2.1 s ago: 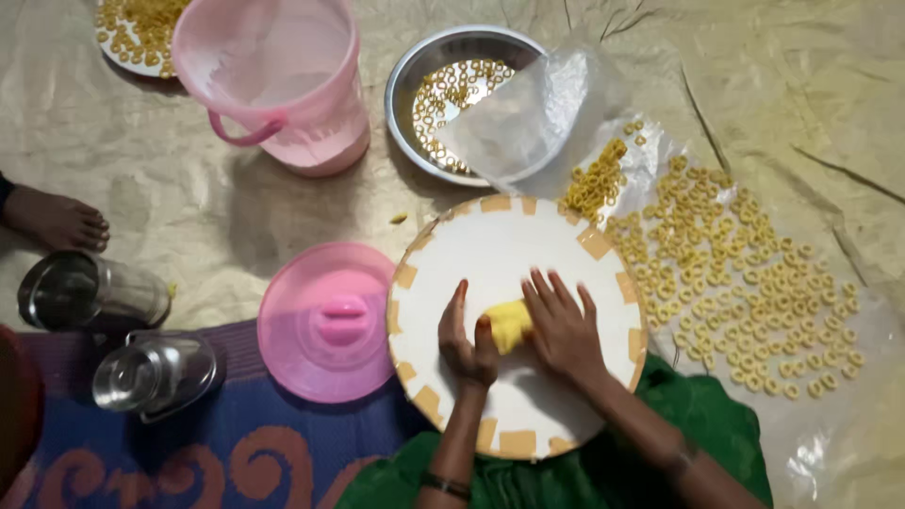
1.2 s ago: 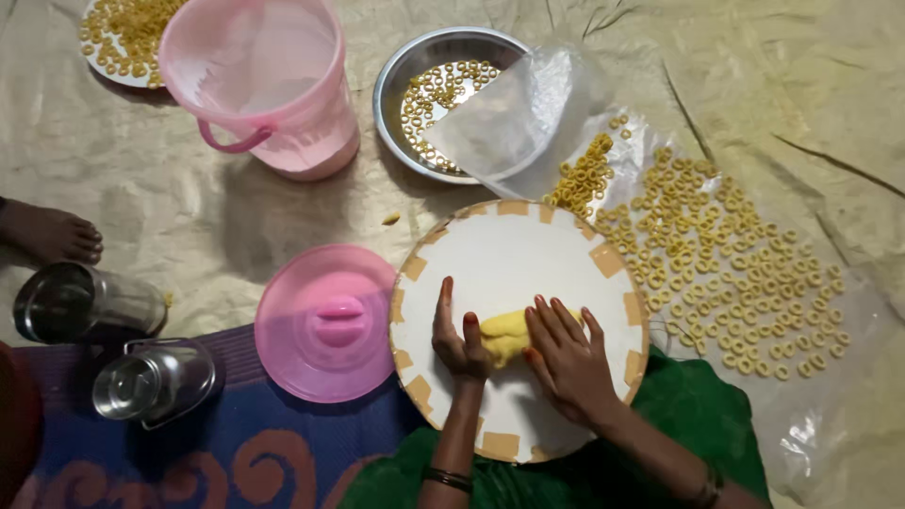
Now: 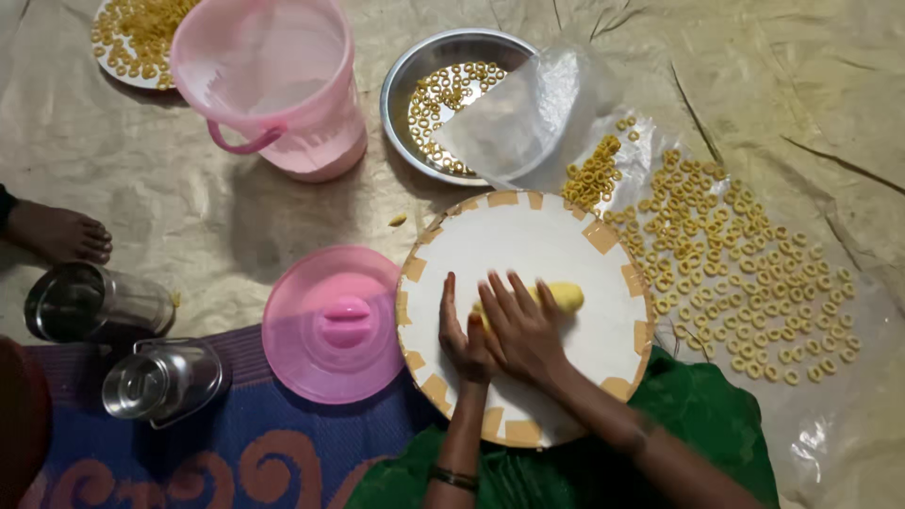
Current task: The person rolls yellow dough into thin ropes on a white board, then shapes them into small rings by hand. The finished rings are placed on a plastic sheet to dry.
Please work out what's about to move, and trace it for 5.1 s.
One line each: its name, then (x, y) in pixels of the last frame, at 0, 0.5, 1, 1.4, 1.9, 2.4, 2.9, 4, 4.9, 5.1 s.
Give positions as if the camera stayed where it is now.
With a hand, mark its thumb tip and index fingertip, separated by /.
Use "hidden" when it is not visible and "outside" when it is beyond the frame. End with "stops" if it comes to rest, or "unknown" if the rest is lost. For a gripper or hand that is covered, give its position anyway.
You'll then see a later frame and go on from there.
lump of yellow dough: (529, 303) (520, 272) (533, 325) (512, 255) (537, 333) (512, 264) (519, 301) (504, 327) (549, 263) (537, 293)
left hand: (471, 313)/(450, 277) (475, 311)/(444, 275) (473, 311)/(447, 275) (473, 309)/(445, 273) (469, 311)/(438, 278) (472, 310)/(441, 277) (448, 282)/(432, 255) (460, 304)/(443, 273) (463, 300)/(447, 276) (465, 298)/(450, 274)
right hand: (486, 327)/(486, 287) (465, 273)/(468, 233) (526, 355)/(527, 309) (503, 204)/(514, 176) (544, 380)/(555, 331) (509, 222)/(518, 188) (582, 252)/(568, 224) (479, 333)/(487, 290) (549, 251)/(556, 232) (523, 348)/(525, 300)

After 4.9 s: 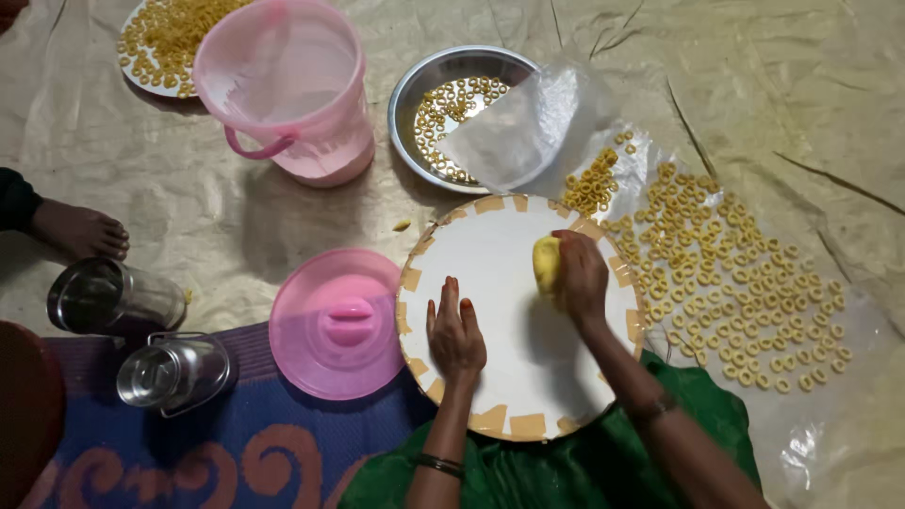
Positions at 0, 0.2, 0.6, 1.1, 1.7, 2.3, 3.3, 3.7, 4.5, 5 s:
lump of yellow dough: (549, 266) (536, 293) (525, 302) (526, 312) (532, 295) (518, 303) (523, 295) (526, 288) (519, 276) (519, 291)
left hand: (466, 299)/(451, 276) (468, 296)/(454, 274) (457, 296)/(447, 275) (456, 293)/(447, 274) (452, 294)/(443, 275) (447, 297)/(439, 276) (446, 299)/(444, 272) (447, 299)/(443, 270) (460, 298)/(450, 272) (469, 303)/(443, 274)
right hand: (549, 255)/(556, 237) (522, 347)/(525, 300) (476, 312)/(482, 270) (490, 324)/(500, 299) (523, 335)/(526, 284) (474, 326)/(475, 274) (511, 336)/(523, 282) (471, 288)/(474, 249) (462, 260)/(470, 226) (478, 301)/(478, 257)

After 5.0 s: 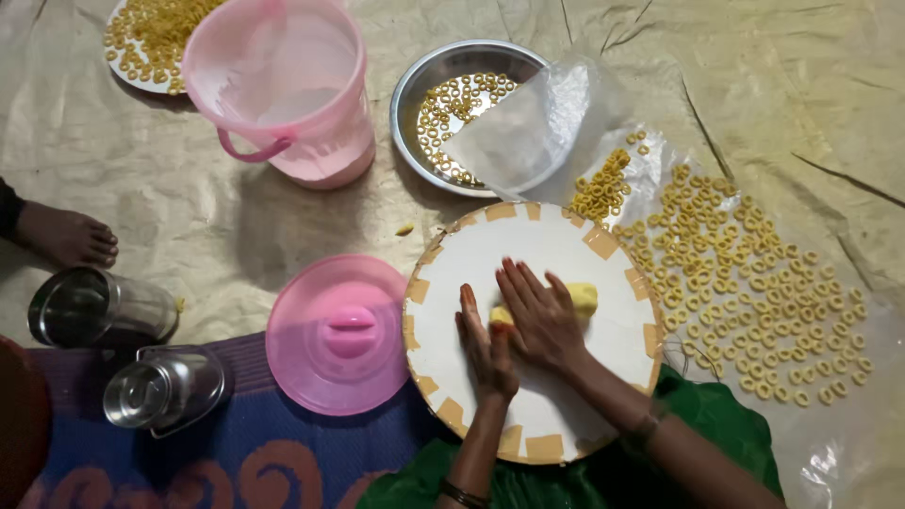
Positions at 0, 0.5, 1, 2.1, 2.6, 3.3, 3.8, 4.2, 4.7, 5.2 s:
lump of yellow dough: (544, 307) (530, 307) (529, 309) (557, 307) (561, 304) (538, 320) (528, 315) (547, 278) (525, 308) (545, 320)
left hand: (494, 322)/(463, 287) (500, 319)/(487, 287) (506, 320)/(483, 287) (483, 316)/(467, 280) (477, 318)/(463, 282) (483, 316)/(466, 281) (478, 321)/(461, 282) (478, 320)/(461, 279) (466, 322)/(452, 281) (468, 319)/(454, 280)
right hand: (500, 317)/(500, 270) (535, 280)/(536, 247) (537, 299)/(552, 254) (518, 296)/(521, 283) (591, 255)/(554, 267) (510, 323)/(517, 282) (501, 313)/(515, 303) (551, 303)/(560, 258) (488, 312)/(502, 262) (495, 357)/(509, 306)

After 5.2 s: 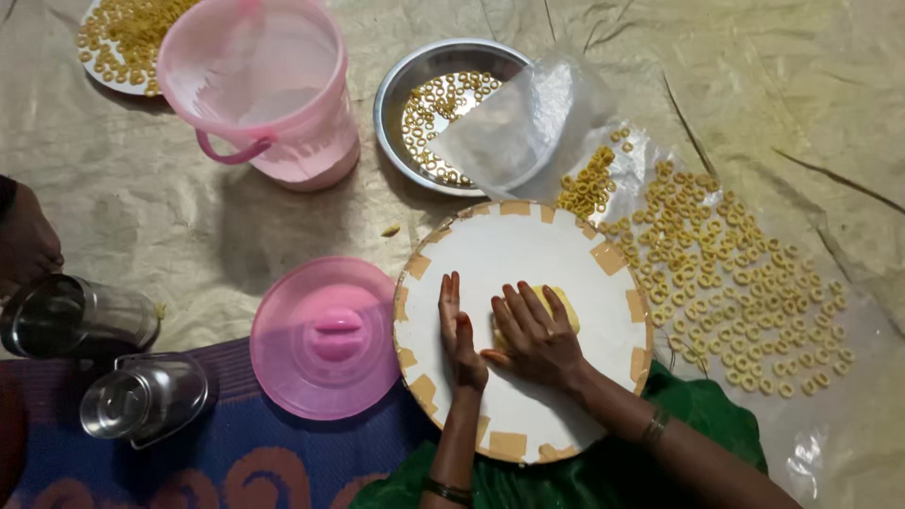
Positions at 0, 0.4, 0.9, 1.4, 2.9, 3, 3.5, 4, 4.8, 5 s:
lump of yellow dough: (536, 315) (535, 269) (519, 309) (518, 318) (505, 327) (508, 328) (509, 330) (513, 331) (525, 333) (521, 326)
left hand: (460, 315)/(445, 277) (462, 319)/(447, 281) (457, 321)/(443, 281) (460, 321)/(444, 280) (563, 263)/(516, 226) (566, 262)/(517, 226) (554, 256)/(493, 233) (575, 286)/(525, 247) (527, 301)/(477, 265) (519, 276)/(464, 253)
right hand: (487, 353)/(501, 303) (508, 248)/(516, 259) (546, 306)/(510, 296) (481, 322)/(490, 275) (594, 270)/(561, 249) (600, 277)/(568, 257) (605, 280)/(574, 272) (613, 278)/(583, 269) (614, 274)/(582, 270) (607, 269)/(575, 265)

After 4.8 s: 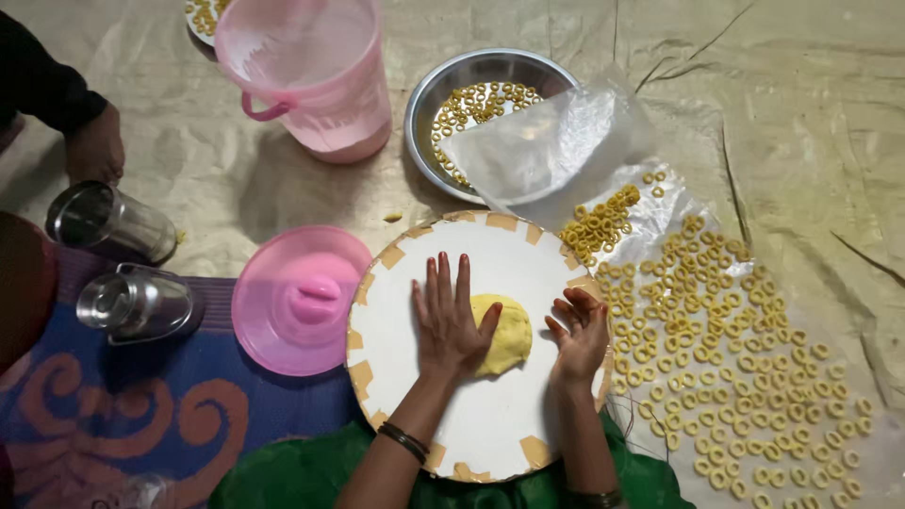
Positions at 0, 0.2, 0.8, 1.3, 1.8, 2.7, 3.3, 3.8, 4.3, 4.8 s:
lump of yellow dough: (485, 335) (488, 329) (482, 330) (482, 324) (484, 327) (477, 329) stops
left hand: (497, 305)/(458, 257) (498, 279)/(456, 245) (515, 254)/(476, 212) (554, 264)/(507, 218) (524, 238)/(484, 207) (551, 293)/(506, 240) (489, 351)/(475, 260) (488, 350)/(464, 271) (431, 298)/(431, 267) (460, 300)/(449, 269)
right hand: (606, 307)/(576, 294) (602, 301)/(574, 289) (593, 308)/(567, 292) (605, 304)/(574, 291) (606, 299)/(575, 286) (605, 300)/(572, 287) (600, 293)/(572, 279) (506, 290)/(502, 270) (518, 286)/(495, 278) (511, 292)/(488, 272)

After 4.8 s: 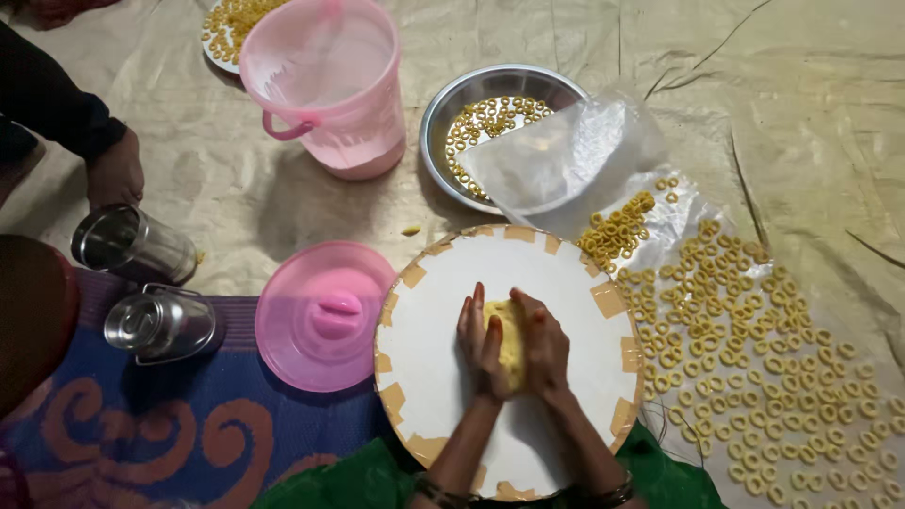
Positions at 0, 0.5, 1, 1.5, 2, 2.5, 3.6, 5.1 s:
lump of yellow dough: (505, 344) (517, 343) (523, 341) (516, 346) (536, 342) (518, 339) (528, 307) (536, 358)
left hand: (488, 321)/(475, 289) (498, 307)/(480, 278) (502, 305)/(502, 273) (491, 309)/(465, 278) (577, 312)/(552, 266) (466, 324)/(456, 287) (469, 321)/(454, 287) (464, 334)/(455, 302)
right hand: (541, 311)/(514, 291) (547, 308)/(538, 285) (562, 313)/(522, 292) (583, 301)/(545, 273) (577, 303)/(544, 282) (538, 301)/(534, 281) (512, 250)/(531, 227) (481, 404)/(518, 352)

